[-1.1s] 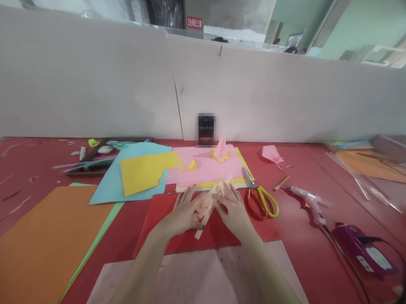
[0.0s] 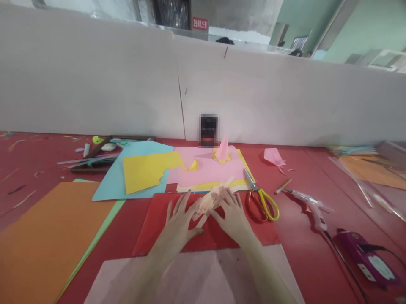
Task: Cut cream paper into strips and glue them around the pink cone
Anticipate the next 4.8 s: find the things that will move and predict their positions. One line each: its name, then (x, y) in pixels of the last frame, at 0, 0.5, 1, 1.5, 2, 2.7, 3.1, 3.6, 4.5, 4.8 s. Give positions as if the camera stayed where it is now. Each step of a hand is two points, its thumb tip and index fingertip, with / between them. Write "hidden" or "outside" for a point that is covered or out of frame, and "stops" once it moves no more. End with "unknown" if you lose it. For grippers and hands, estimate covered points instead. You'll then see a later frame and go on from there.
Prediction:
bundle of cream paper strips: (210, 202) (217, 195) (225, 193) (224, 187) (219, 188) (219, 186) (214, 206) (235, 212) (236, 207) (234, 207)
single cream paper strip: hidden hidden hidden hidden hidden (228, 185) (228, 185) (228, 185) (227, 175) (227, 167)
left hand: (200, 227)/(201, 200) (216, 217)/(204, 197) (221, 202)/(220, 196) (215, 197)/(219, 193) (217, 193)/(218, 194) (225, 192)/(221, 192) (226, 214)/(221, 205) (196, 189)/(208, 180) (221, 184)/(219, 185) (225, 177)/(221, 180)
right hand: (213, 210)/(214, 193) (237, 200)/(230, 189) (241, 196)/(234, 189) (243, 194)/(237, 188) (243, 193)/(238, 188) (210, 206)/(211, 191) (206, 212)/(207, 205) (213, 206)/(218, 216) (243, 186)/(235, 191) (241, 187)/(233, 189)

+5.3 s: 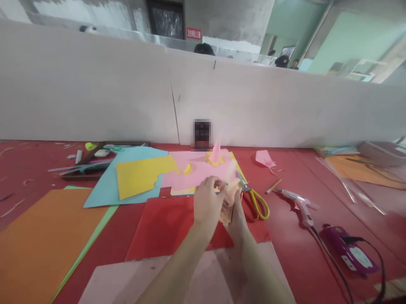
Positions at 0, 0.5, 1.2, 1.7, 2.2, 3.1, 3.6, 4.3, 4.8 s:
bundle of cream paper strips: (228, 205) (241, 198) (215, 207) (232, 203) (230, 202) (229, 204) (228, 206) (229, 206) (232, 206)
left hand: (224, 185)/(223, 185) (217, 201)/(218, 201) (194, 197)/(199, 198) (217, 209)/(215, 207) (221, 214)/(220, 210) (221, 217)/(218, 206) (219, 213)/(221, 210) (223, 217)/(225, 220) (224, 220)/(223, 227)
right hand: (238, 189)/(223, 199) (239, 188)/(234, 201) (205, 206)/(214, 216) (234, 187)/(237, 202) (230, 189)/(228, 202) (232, 190)/(229, 194) (236, 191)/(229, 183) (233, 191)/(230, 185) (234, 190)/(235, 201)

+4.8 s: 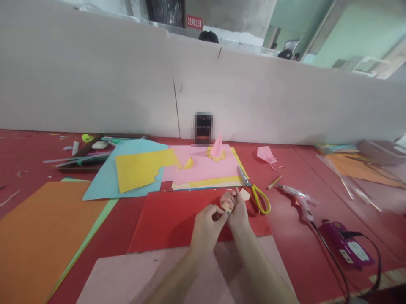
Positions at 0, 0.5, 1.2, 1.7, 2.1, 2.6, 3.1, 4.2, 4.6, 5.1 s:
bundle of cream paper strips: (234, 201) (230, 194) (228, 198) (227, 200) (231, 202) (235, 199) (238, 196) (219, 199) (219, 206) (220, 204)
left hand: (225, 214)/(224, 221) (212, 189)/(205, 199) (209, 194)/(210, 203) unknown
right hand: (236, 185)/(237, 196) (229, 185)/(226, 194) unknown

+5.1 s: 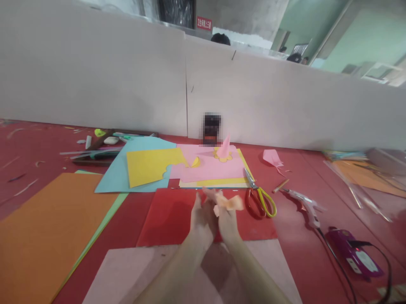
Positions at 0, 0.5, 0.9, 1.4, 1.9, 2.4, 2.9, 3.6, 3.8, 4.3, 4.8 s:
bundle of cream paper strips: (227, 203) (245, 198) (242, 202) (216, 207) (214, 213) stops
left hand: (202, 190)/(218, 189) (232, 203)/(231, 204) (229, 203)/(227, 195) (207, 208)/(208, 203) (205, 216)/(205, 207) (205, 216)/(206, 210) (203, 214)/(206, 213) stops
right hand: (219, 195)/(208, 191) (237, 189)/(227, 178) (234, 191)/(224, 179) (226, 209)/(222, 204) (223, 215)/(218, 210) (222, 214)/(218, 211) (219, 210)/(219, 208) (274, 165)/(267, 175) (260, 171)/(262, 169) (261, 171)/(258, 168) (248, 178)/(243, 179)

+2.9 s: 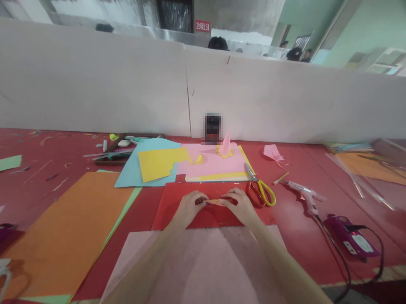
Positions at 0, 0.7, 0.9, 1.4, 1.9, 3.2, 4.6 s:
left hand: (207, 203)/(209, 202) (204, 202)/(209, 202) (204, 202)/(209, 202) (205, 202)/(209, 202) (204, 202)/(208, 202) (210, 209)/(206, 192) unknown
right hand: (221, 199)/(221, 198) (270, 157)/(265, 167) (258, 163)/(261, 162) (259, 163)/(256, 162) (246, 170)/(242, 172) (214, 202)/(211, 201) (213, 202)/(212, 201)

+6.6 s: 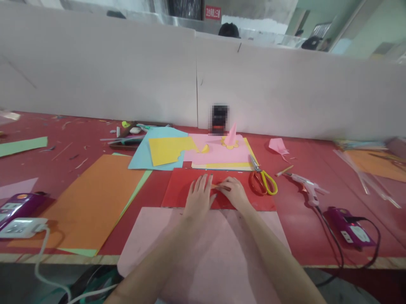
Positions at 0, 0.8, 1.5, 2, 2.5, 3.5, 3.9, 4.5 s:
left hand: (212, 192)/(212, 178) (211, 192)/(212, 184) (213, 189)/(213, 189) (214, 191)/(214, 182) (214, 193)/(212, 178) (215, 193)/(210, 180) (216, 194)/(212, 180) (211, 187)/(213, 190)

